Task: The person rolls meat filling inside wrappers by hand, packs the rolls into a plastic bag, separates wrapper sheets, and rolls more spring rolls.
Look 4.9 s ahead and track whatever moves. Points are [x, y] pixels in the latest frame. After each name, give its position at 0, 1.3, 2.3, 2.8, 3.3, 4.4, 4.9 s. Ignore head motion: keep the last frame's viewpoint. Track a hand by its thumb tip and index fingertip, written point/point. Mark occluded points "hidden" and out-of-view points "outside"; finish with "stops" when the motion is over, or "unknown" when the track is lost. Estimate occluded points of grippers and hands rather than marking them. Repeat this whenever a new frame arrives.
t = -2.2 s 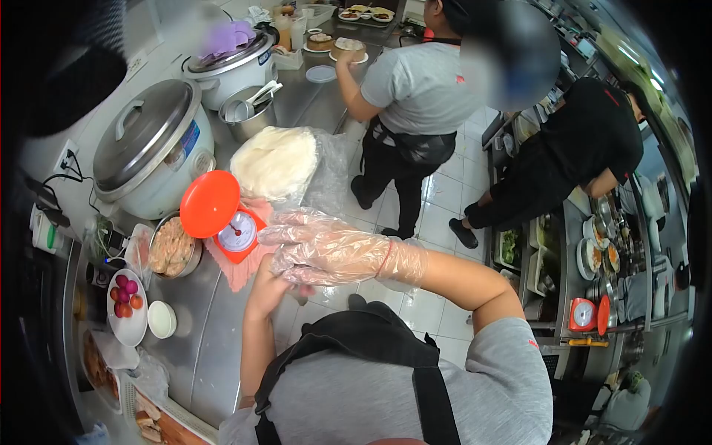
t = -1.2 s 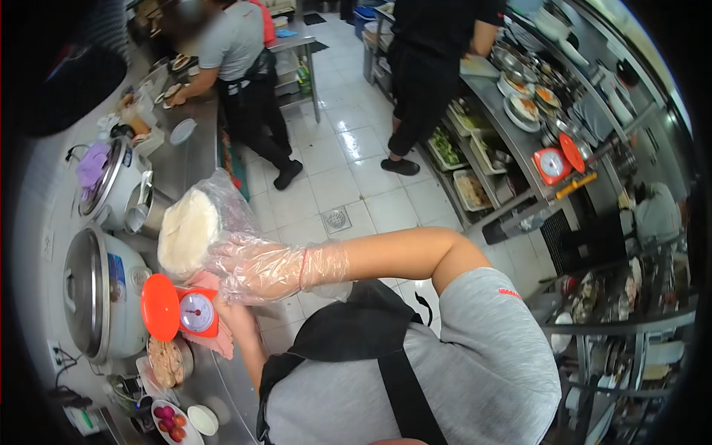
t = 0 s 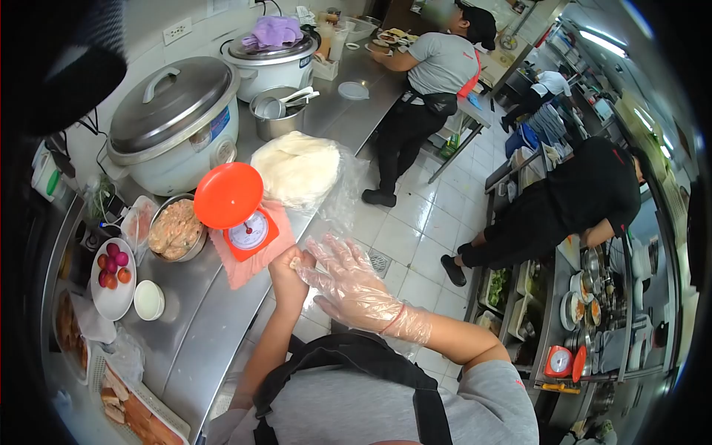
pale spring roll: hidden hidden hidden hidden hidden [386, 238] [374, 266]
left hand: [310, 254]/[301, 269] [414, 266]/[401, 272] [443, 250]/[434, 255] [441, 252]/[435, 252] [428, 245]/[421, 248] [387, 195]/[380, 218] [323, 244]/[329, 253]
right hand: [322, 302]/[303, 268] [413, 301]/[424, 270] [445, 275]/[450, 255] [443, 261]/[444, 249] [436, 264]/[442, 243] [379, 252]/[379, 244] [405, 279]/[398, 277]

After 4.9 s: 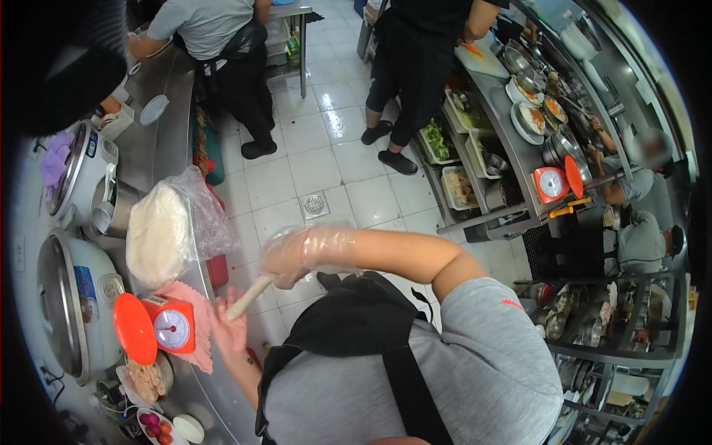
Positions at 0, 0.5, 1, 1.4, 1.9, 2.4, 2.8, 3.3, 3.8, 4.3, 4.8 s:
pale spring roll: [250, 296] [241, 298] [232, 300] [208, 347] [210, 354] [213, 343] [226, 334] [229, 333] [228, 373] [223, 437] outside
left hand: [212, 299]/[222, 301] [283, 283]/[274, 274] [242, 276]/[237, 272] [201, 324]/[216, 338] [209, 339]/[216, 351] [220, 321]/[215, 325] [239, 314]/[232, 312] [236, 308]/[227, 307] [228, 346]/[224, 349] [231, 420]/[221, 412] outside
right hand: [289, 279]/[285, 277] [266, 289]/[267, 278] [236, 300]/[225, 301] [245, 358]/[205, 354] [228, 360]/[203, 361] [234, 341]/[209, 360] [233, 336]/[213, 341] [234, 339]/[223, 342] [230, 379]/[221, 379] outside/[214, 444] outside

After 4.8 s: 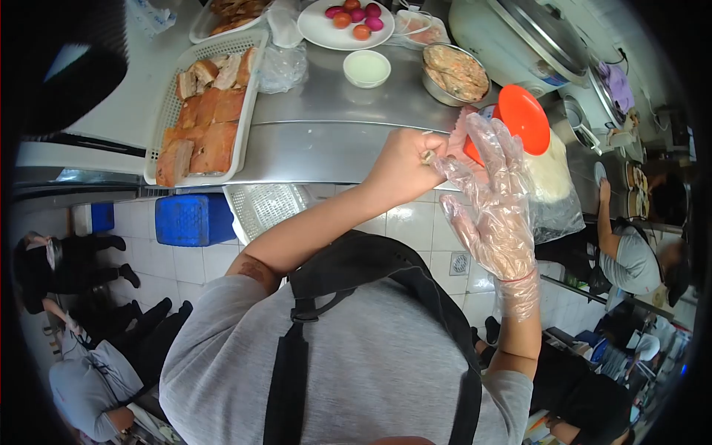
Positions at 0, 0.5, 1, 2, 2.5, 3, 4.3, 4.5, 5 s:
pale spring roll: [428, 158] [404, 153] [392, 152] [444, 166] [439, 174] [413, 162] hidden hidden hidden
left hand: [446, 171]/[427, 164] [422, 165]/[414, 155] [392, 84]/[388, 121] [343, 16]/[325, 25] [240, 55]/[238, 56] [274, 50]/[272, 45] [276, 20]/[278, 19] [264, 30]/[263, 28] [272, 33]/[269, 33]
right hand: [453, 198]/[447, 166] [425, 175]/[402, 142] [394, 149]/[388, 119] [441, 167]/[433, 151] [442, 184]/[431, 166] [415, 172]/[407, 156] [287, 71]/[276, 65] [277, 57]/[270, 54] [274, 34]/[270, 38]

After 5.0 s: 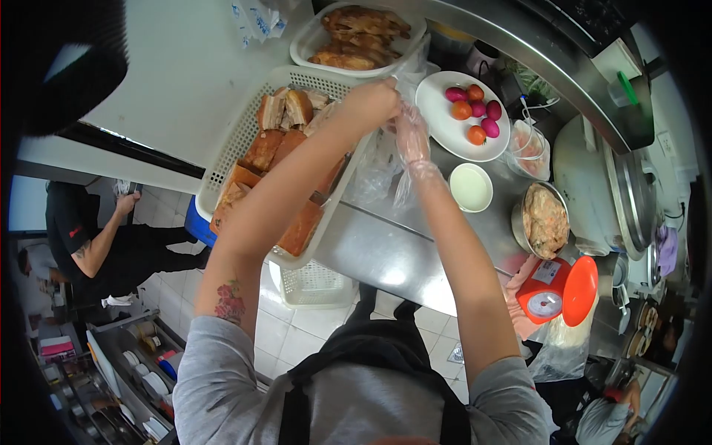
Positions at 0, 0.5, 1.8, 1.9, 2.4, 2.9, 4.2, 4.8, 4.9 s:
pale spring roll: hidden hidden hidden hidden [496, 286] [496, 286] [477, 254] [520, 295] [489, 292]
clear plastic bag with blue print: [407, 87] [383, 168] [514, 281] [507, 246] [440, 246] [407, 249] [400, 242] [426, 254] [431, 268]
left hand: [394, 108]/[389, 104] [290, 213]/[311, 185] [414, 283]/[425, 286] [411, 270]/[419, 277] [428, 282]/[435, 267] [413, 302]/[410, 270] [443, 256]/[448, 230] [479, 229]/[474, 196] [440, 214]/[440, 187]
right hand: [394, 108]/[387, 108] [407, 114]/[394, 113] [511, 338]/[512, 342] [495, 314]/[497, 315] [464, 310]/[467, 304] [476, 227]/[502, 193] [482, 275]/[492, 258] [509, 326]/[514, 305] [490, 317]/[493, 295]

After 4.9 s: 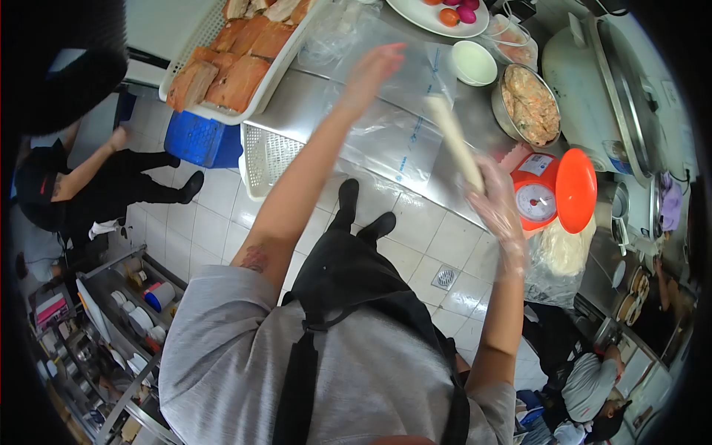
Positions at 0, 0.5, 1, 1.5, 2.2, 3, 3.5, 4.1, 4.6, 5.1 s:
pale spring roll: [457, 145] [357, 148] [365, 152] [371, 142] [370, 141] [358, 152] [363, 141] stops
clear plastic bag with blue print: [389, 117] [389, 117] [383, 107] [388, 99] [386, 92] [382, 106] [382, 100] [383, 108] stops
left hand: [392, 55]/[397, 41] [327, 169]/[332, 128] [325, 146]/[322, 139] [330, 117]/[329, 113] [333, 137]/[348, 124] [314, 143]/[317, 128] [319, 118]/[316, 102] [334, 46]/[327, 29] [330, 41]/[325, 17] [330, 38]/[322, 10]
right hand: [463, 181]/[466, 155] [379, 160]/[372, 143] [385, 182]/[388, 148] [423, 163]/[425, 159] [363, 145]/[358, 126] [395, 175]/[406, 163] [420, 119]/[420, 111] [347, 38]/[351, 25] [327, 17]/outside [383, 45]/[377, 43]

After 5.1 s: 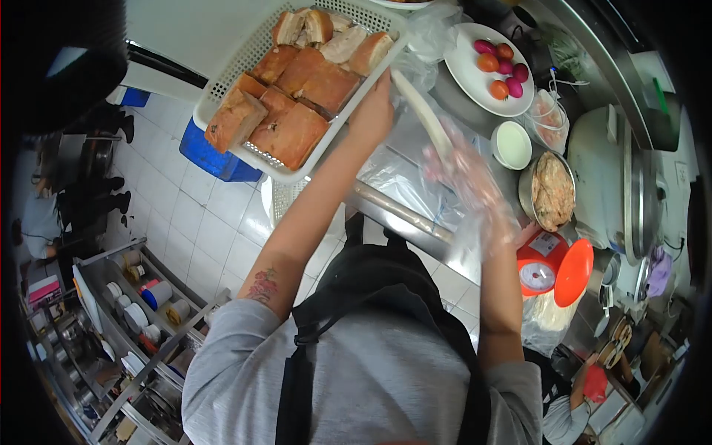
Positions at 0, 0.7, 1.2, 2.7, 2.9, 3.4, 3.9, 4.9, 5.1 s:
pale spring roll: [403, 212] [399, 216] [407, 208] [412, 198] [412, 198] [412, 198] [412, 198] [416, 193] [431, 180]
clear plastic bag with blue print: [417, 172] [428, 166] [429, 163] [432, 160] [432, 160] [432, 160] [432, 160] [431, 159] [436, 156]
pale spring roll: [424, 116] [407, 201] [412, 200] [416, 191] [416, 191] [416, 191] [416, 191] [420, 188] [432, 177]
pale spring roll: hidden hidden hidden hidden hidden [439, 172] [431, 183] [425, 185] [435, 178]
left hand: [389, 99]/[386, 66] [379, 212]/[393, 193] [386, 201]/[394, 187] [392, 94]/[383, 82] [395, 92]/[392, 81] [391, 133]/[402, 108] [395, 178]/[408, 163] [398, 196]/[404, 170] [411, 161]/[398, 153]
right hand: [454, 146]/[439, 125] [436, 230]/[435, 211] [428, 230]/[436, 213] [379, 88]/[389, 86] [398, 82]/[403, 90] [465, 207]/[455, 197] [449, 202]/[452, 181] [435, 218]/[447, 191] [462, 187]/[465, 189]

